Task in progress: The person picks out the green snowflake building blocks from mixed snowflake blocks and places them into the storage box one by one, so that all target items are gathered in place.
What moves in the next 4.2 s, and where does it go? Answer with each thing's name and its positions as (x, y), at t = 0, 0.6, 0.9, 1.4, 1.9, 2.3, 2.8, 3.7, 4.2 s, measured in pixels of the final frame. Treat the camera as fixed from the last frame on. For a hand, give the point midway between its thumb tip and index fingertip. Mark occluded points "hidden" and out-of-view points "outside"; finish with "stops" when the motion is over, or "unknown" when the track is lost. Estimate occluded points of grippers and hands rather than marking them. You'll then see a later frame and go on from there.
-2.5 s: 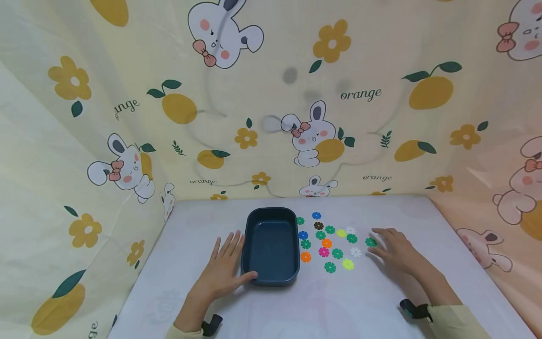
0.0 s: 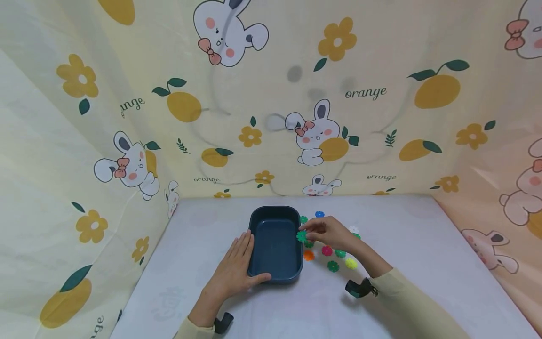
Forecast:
green snowflake block: (302, 236) (274, 245) (267, 249) (263, 256) stops
right hand: (308, 234) (281, 241) (274, 245) (269, 250) (268, 252) (279, 240) (314, 239) (338, 267) (334, 266)

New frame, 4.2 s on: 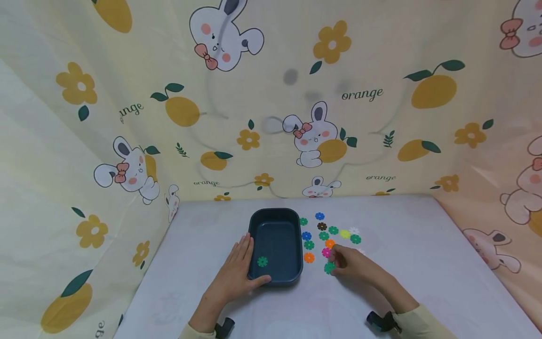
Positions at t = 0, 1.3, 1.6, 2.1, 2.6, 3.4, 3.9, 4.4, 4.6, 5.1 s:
green snowflake block: (329, 267) (294, 236) (278, 237) (266, 245) (263, 248) stops
right hand: (335, 268) (301, 235) (286, 236) (273, 241) (271, 245) (276, 235) (304, 230) (318, 239) (317, 243) (315, 245)

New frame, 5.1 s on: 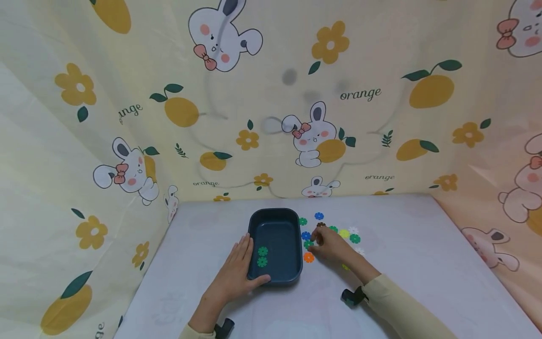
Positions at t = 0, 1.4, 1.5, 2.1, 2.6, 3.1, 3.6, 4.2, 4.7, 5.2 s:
green snowflake block: (308, 245) (310, 240) (310, 236) (293, 220) (271, 230) (267, 237) (266, 240) stops
right hand: (315, 244) (319, 238) (320, 235) (302, 219) (280, 228) (275, 233) (274, 236) (272, 230) (291, 222) (321, 229)

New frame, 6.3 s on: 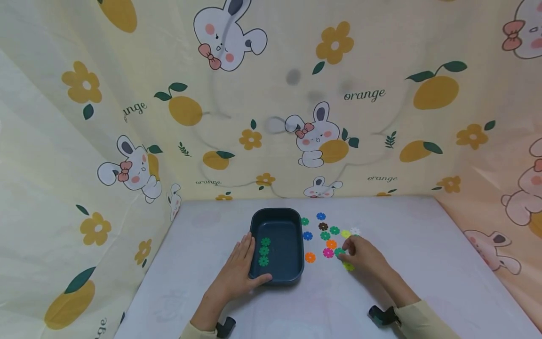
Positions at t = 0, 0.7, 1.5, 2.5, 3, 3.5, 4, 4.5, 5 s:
green snowflake block: (340, 252) (339, 250) (313, 230) (277, 226) (271, 229) (269, 230) stops
right hand: (345, 255) (346, 248) (321, 227) (286, 223) (278, 227) (276, 228) (274, 228) (278, 220) (304, 216)

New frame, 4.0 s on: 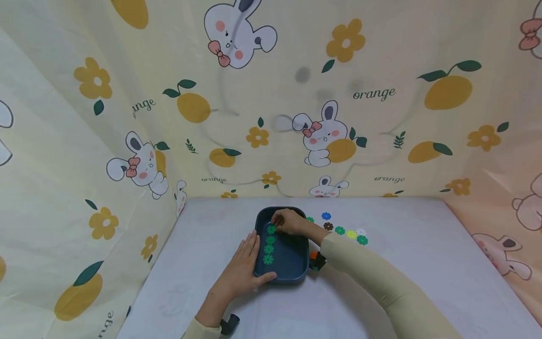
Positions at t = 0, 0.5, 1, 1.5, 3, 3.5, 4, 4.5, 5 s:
green snowflake block: (310, 219) (310, 219) (310, 219) (310, 219) (315, 214) (304, 217) (290, 234) (283, 246) (281, 254)
right hand: (279, 226) (283, 218) (309, 215) (320, 216) (321, 213) (311, 215) (296, 231) (287, 242) (285, 250)

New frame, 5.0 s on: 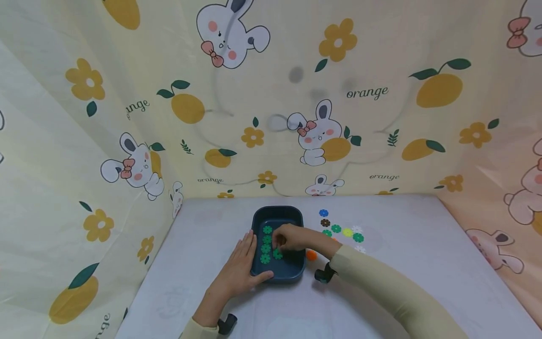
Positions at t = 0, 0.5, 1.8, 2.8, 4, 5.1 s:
green snowflake block: (327, 234) (327, 234) (327, 234) (321, 228) (281, 236) (277, 246)
right hand: (281, 249) (281, 250) (330, 232) (326, 226) (288, 232) (283, 242)

